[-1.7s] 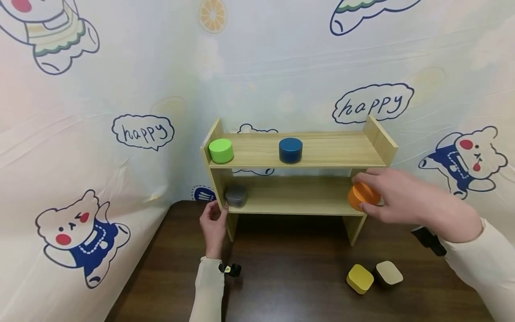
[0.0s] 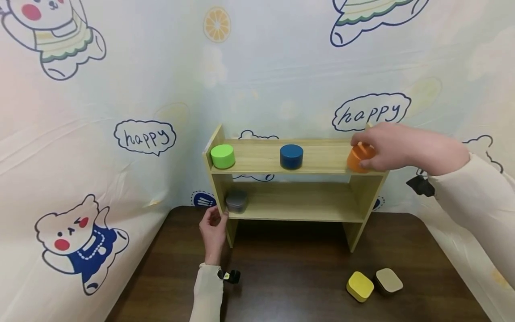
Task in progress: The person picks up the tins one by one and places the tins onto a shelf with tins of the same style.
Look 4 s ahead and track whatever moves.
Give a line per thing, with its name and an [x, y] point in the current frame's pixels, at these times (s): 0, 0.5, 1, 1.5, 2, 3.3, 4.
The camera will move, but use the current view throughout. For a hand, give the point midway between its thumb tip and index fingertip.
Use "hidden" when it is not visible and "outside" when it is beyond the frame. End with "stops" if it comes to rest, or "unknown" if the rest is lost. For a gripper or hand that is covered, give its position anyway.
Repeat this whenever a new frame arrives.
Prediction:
right hand: [349, 157] [346, 152] [347, 154] [346, 152] [353, 153] [359, 215] [345, 254]

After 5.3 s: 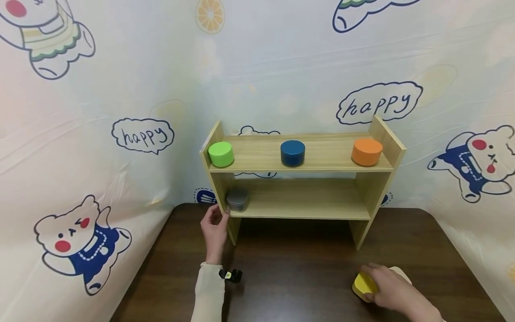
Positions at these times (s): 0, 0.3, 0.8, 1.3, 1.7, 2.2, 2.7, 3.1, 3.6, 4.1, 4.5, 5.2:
yellow square tin: [365, 286] [366, 287] [366, 286] [366, 286] [366, 287] [366, 286] [365, 286] [363, 284] [362, 283] [360, 282] [361, 281] [358, 278]

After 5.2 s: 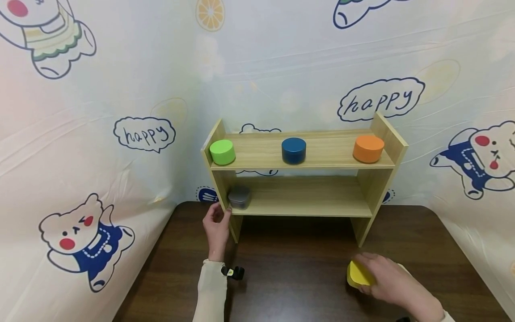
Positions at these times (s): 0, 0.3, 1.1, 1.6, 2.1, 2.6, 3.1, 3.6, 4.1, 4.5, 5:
yellow square tin: [360, 275] [356, 271] [351, 265] [347, 260] [344, 257] [340, 253] [337, 249] [333, 243] [329, 237] [326, 230] [322, 222]
right hand: [349, 277] [346, 272] [339, 266] [335, 262] [331, 258] [327, 255] [325, 250] [322, 243] [318, 237] [316, 230] [311, 224]

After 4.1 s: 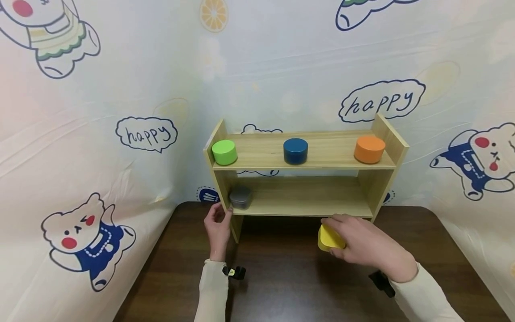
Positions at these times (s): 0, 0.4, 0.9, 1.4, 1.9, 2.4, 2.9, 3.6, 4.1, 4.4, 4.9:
yellow square tin: [331, 237] [328, 230] [324, 222] [318, 217] [312, 208] [304, 202] stops
right hand: [320, 237] [317, 230] [313, 224] [308, 219] [301, 209] [294, 205] [293, 205] [293, 204] [293, 204] [294, 204] [312, 207]

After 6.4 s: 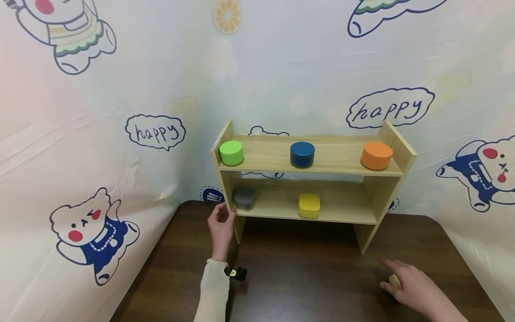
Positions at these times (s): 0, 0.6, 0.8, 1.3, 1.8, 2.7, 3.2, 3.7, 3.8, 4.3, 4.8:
beige square tin: [399, 284] [400, 286] [400, 287] [399, 287] [399, 288] [399, 287] [397, 287] [397, 288] [397, 289] [393, 281] [390, 279]
right hand: [372, 274] [387, 285] [389, 287] [389, 287] [388, 289] [392, 290] [389, 290] [390, 291] [390, 291] [385, 282] [382, 279]

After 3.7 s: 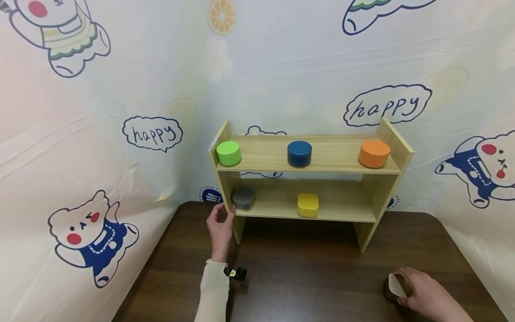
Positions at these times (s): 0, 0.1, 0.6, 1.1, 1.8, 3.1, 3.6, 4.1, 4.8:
beige square tin: [396, 286] [396, 287] [391, 279] [388, 277] [392, 282] [383, 264] [374, 254] [369, 243] [365, 232]
right hand: [389, 289] [389, 289] [384, 280] [381, 277] [385, 285] [374, 267] [363, 257] [359, 249] [355, 236]

